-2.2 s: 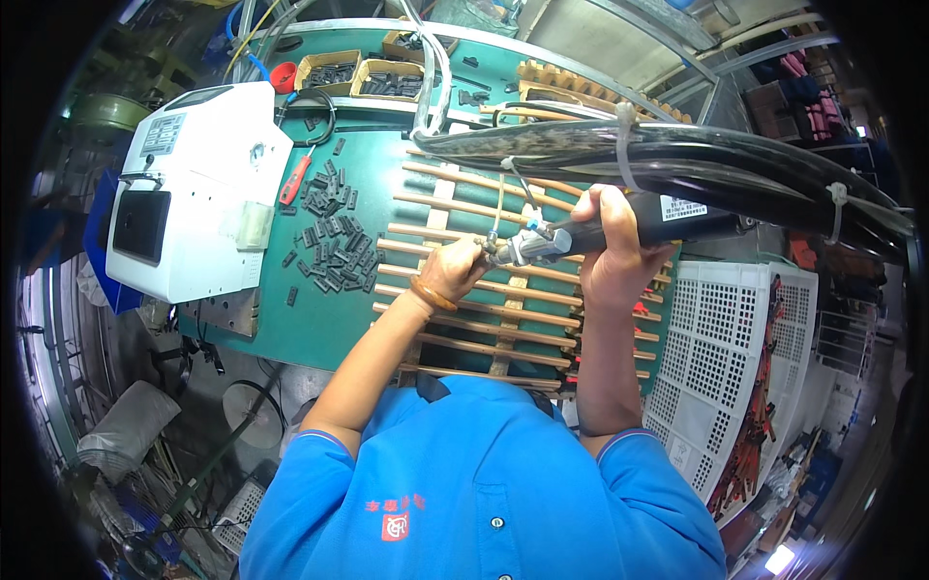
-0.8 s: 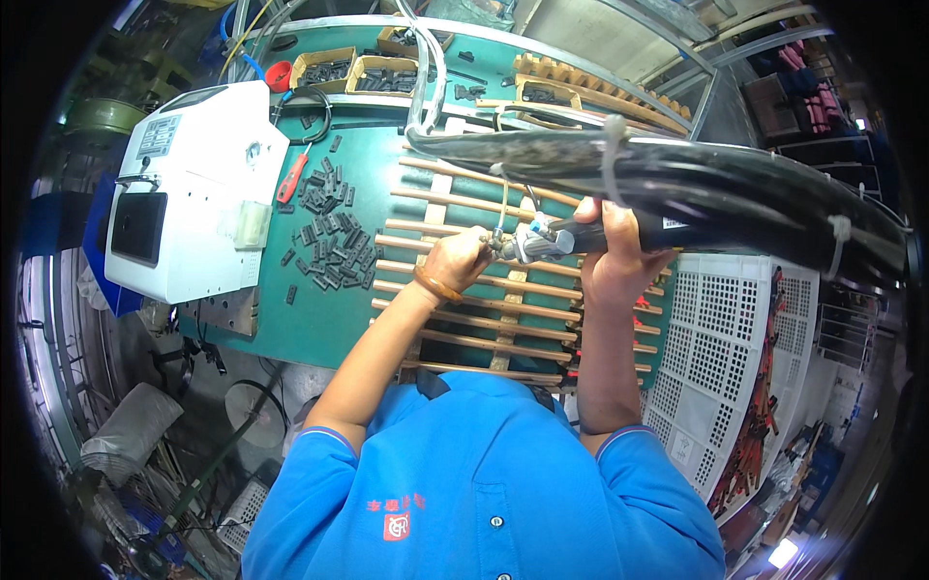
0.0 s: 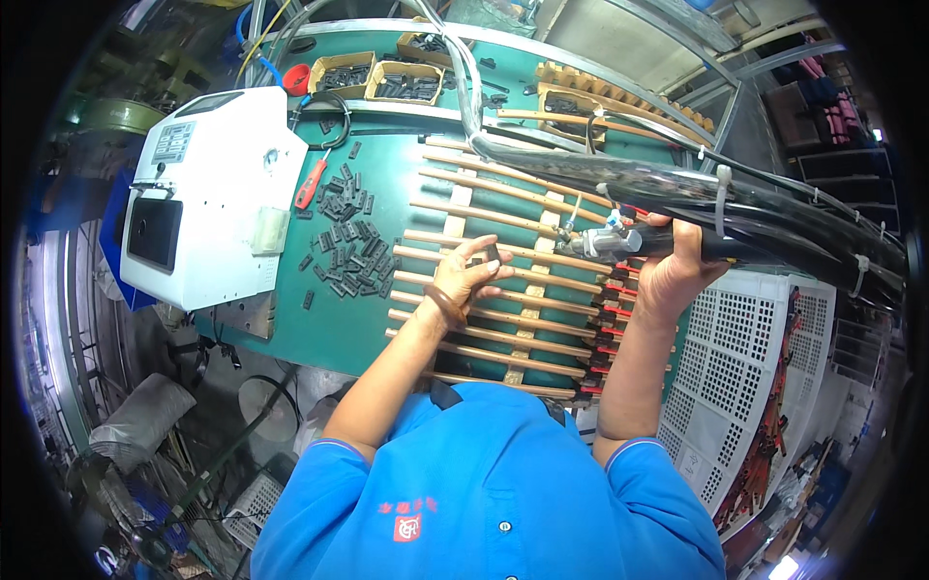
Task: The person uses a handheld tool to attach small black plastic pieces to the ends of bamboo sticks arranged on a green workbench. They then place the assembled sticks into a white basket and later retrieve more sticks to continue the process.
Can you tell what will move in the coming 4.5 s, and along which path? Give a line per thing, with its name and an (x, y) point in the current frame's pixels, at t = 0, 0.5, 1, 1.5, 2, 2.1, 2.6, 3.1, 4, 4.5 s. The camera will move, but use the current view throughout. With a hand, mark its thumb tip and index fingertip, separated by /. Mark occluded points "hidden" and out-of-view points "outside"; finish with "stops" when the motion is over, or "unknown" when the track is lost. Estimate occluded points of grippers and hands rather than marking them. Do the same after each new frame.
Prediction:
black electric screwdriver: (682, 241) (687, 171) (694, 174) (700, 176) (667, 147) (663, 149) (651, 148) (649, 151) (637, 150) (626, 140)
small black plastic clip: (492, 254) (514, 208) hidden hidden hidden (539, 177) stops
left hand: (497, 263)/(493, 240) (510, 211)/(510, 209) (513, 197)/(513, 195) (514, 195)/(515, 189) (528, 192)/(532, 181) (531, 189)/(533, 179) stops
right hand: (667, 218)/(709, 206) (672, 159)/(691, 138) (676, 154)/(694, 135) (679, 152)/(696, 131) (647, 118)/(665, 105) (641, 120)/(661, 108) (634, 122)/(653, 111) (625, 123)/(646, 113) (618, 123)/(634, 115) (605, 119)/(622, 111)

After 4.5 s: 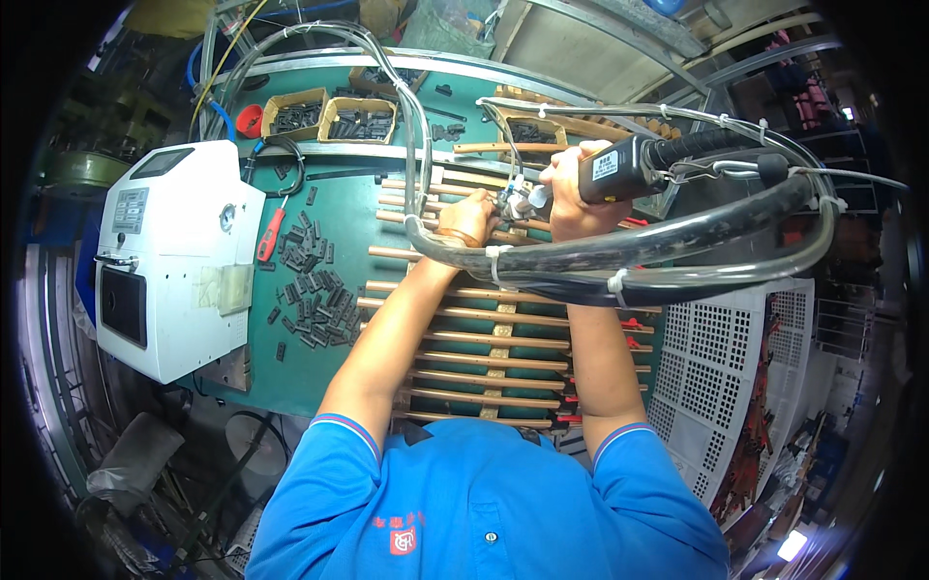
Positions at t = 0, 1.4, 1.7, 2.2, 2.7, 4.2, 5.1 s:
black electric screwdriver: (588, 180) (652, 252) (651, 273) (649, 257) (659, 223) (599, 211) (678, 239)
small black plastic clip: hidden (485, 273) (486, 284) (472, 259) (487, 244) (494, 229) (501, 236)
left hand: (497, 223)/(491, 215) (474, 266)/(482, 253) (481, 272)/(491, 264) (471, 244)/(476, 243) (485, 250)/(486, 238) (495, 241)/(494, 231) (471, 257)/(476, 240)
right hand: (564, 159)/(583, 148) (659, 203)/(681, 191) (651, 230)/(665, 228) (639, 224)/(673, 201) (634, 214)/(654, 192) (576, 185)/(596, 172) (682, 198)/(705, 182)

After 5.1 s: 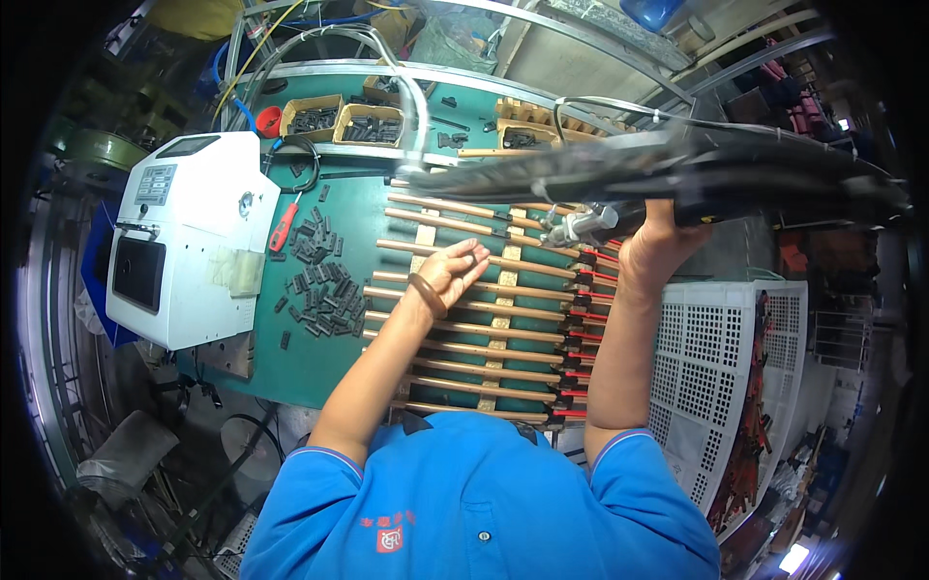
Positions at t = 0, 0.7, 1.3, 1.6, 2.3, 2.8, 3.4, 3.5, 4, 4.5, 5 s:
black electric screwdriver: (653, 210) (632, 249) (623, 239) (619, 234) (609, 220) (594, 222) (572, 229) (570, 227) (574, 220) (655, 241) (633, 264)
small black plastic clip: hidden (475, 281) (478, 258) (481, 247) (491, 260) hidden hidden hidden (488, 244) (492, 260) (492, 260)
left hand: (471, 252)/(476, 238) (472, 267)/(479, 261) (475, 265)/(480, 256) (481, 256)/(478, 244) (489, 264)/(487, 255) (487, 264)/(482, 255) (484, 249)/(487, 251) (487, 250)/(487, 246) (488, 261)/(482, 241) (466, 295)/(473, 262) (474, 294)/(474, 284)
right hand: (653, 174)/(674, 161) (623, 214)/(657, 198) (605, 224)/(632, 207) (617, 222)/(625, 202) (589, 198)/(607, 183) (578, 218)/(591, 187) (563, 220)/(565, 200) (577, 230)/(555, 201) (555, 198)/(575, 188) (650, 205)/(668, 188) (618, 233)/(644, 212)

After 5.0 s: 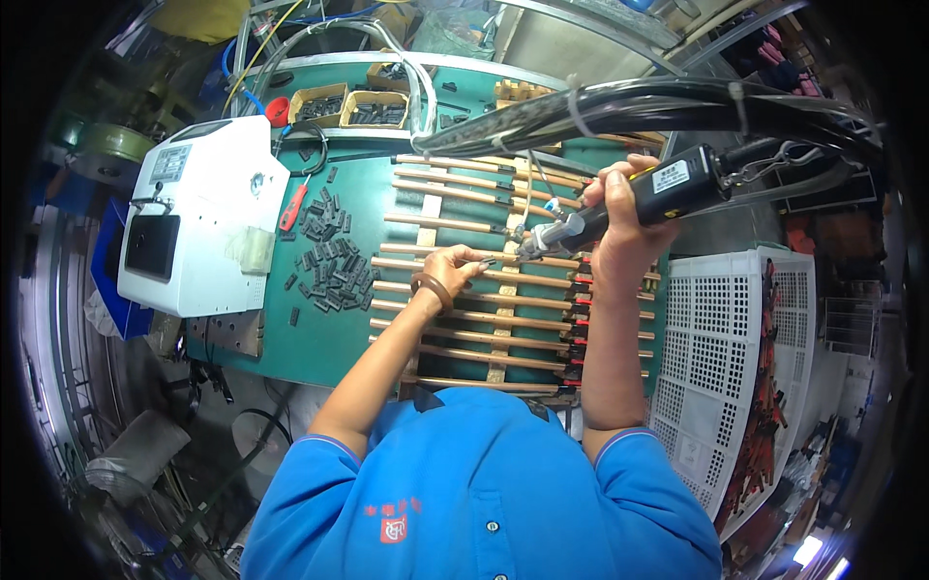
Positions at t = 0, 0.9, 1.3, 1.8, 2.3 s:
black electric screwdriver: (627, 204) (611, 206) (599, 215) (585, 213) (580, 213)
left hand: (481, 265)/(481, 256) (493, 253)/(496, 240) (491, 264)/(491, 253) stops
right hand: (610, 175)/(632, 155) (590, 179)/(613, 162) (581, 189)/(603, 173) (566, 192)/(591, 180) (563, 206)/(591, 190)

